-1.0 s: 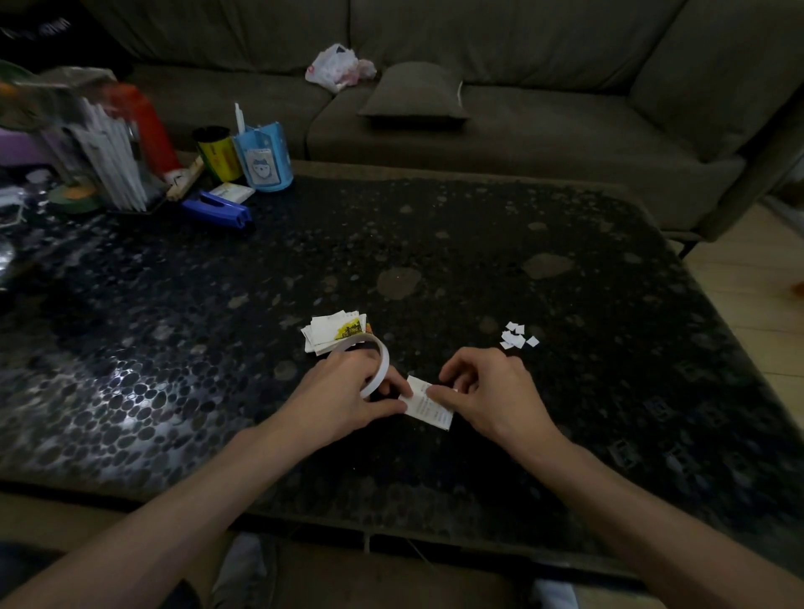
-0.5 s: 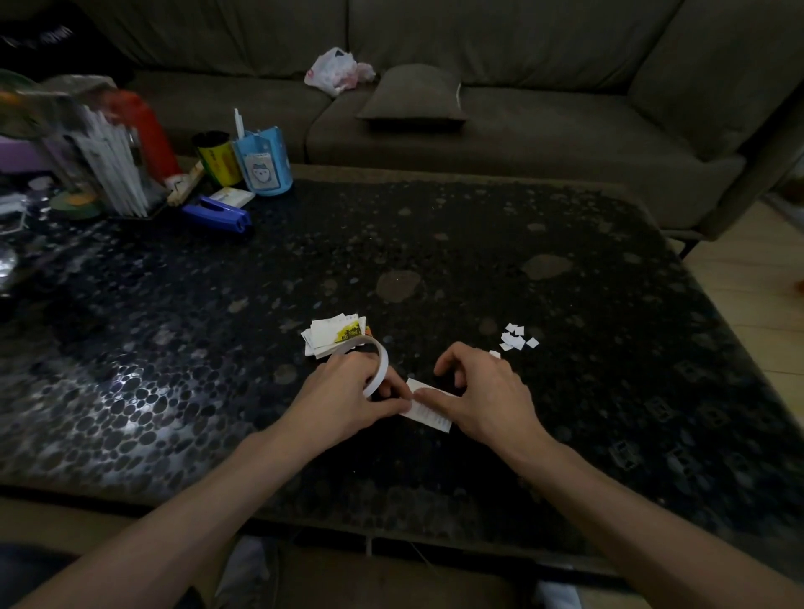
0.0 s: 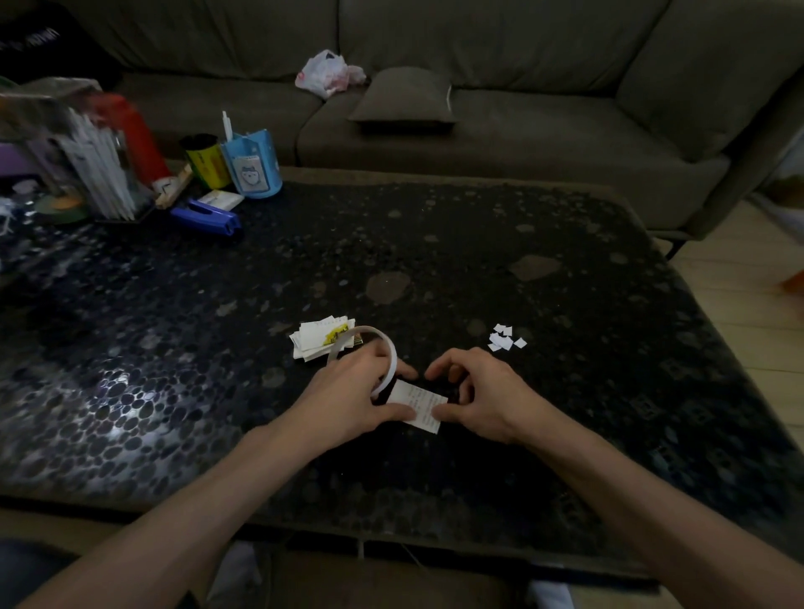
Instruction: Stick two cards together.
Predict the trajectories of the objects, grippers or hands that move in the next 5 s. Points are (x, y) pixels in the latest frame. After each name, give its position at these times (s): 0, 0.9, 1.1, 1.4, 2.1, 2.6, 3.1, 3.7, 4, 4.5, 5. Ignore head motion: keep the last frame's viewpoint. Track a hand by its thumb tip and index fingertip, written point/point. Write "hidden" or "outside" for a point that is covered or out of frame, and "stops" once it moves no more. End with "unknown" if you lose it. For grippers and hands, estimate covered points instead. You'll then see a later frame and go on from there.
white printed card: (417, 406) (420, 403) (420, 374) (422, 357) (413, 348) stops
white tape roll: (363, 359) (369, 353) (365, 347) (363, 337) (357, 335) (363, 336) stops
left hand: (417, 408)/(418, 367) (421, 404)/(417, 373) (413, 364)/(406, 374) (414, 346)/(406, 362) (407, 341)/(405, 346) (409, 341)/(409, 347) (403, 335)/(403, 344) (403, 334)/(403, 341) stops
right hand: (431, 408)/(426, 372) (421, 404)/(427, 390) (419, 372)/(423, 367) (418, 351)/(415, 347) (421, 342)/(420, 342) (421, 343)/(416, 341) (421, 338)/(415, 343) (423, 335)/(425, 339) (420, 337)/(421, 340) (416, 337)/(415, 335) (419, 338)/(416, 336)

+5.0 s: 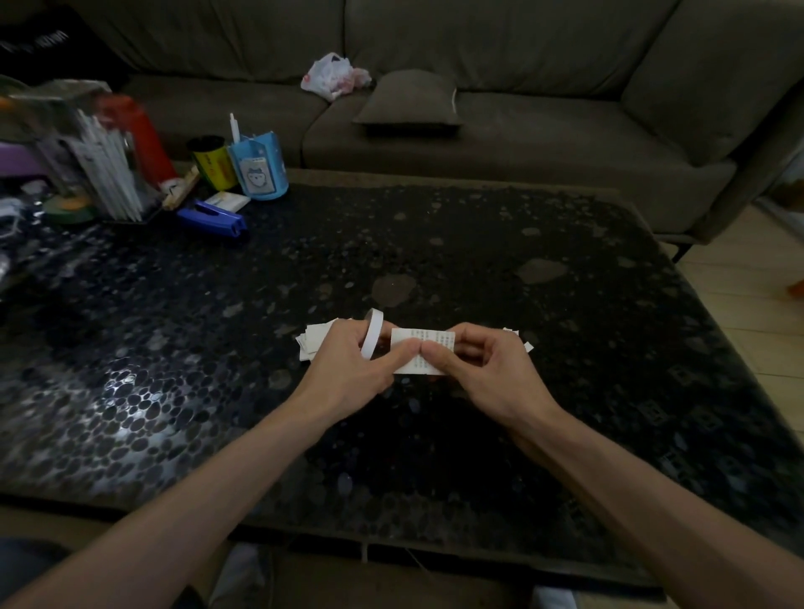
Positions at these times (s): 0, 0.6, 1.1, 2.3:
white printed card: (422, 352) (405, 341) (358, 328) (328, 332)
white tape roll: (371, 335) (352, 330) (263, 354) (408, 339)
left hand: (413, 338)/(414, 341) (395, 328)/(395, 335) (296, 333)/(320, 343) (417, 368)/(423, 356)
right hand: (426, 342)/(423, 340) (417, 345)/(417, 344) (377, 323)/(378, 321) (431, 331)/(429, 341)

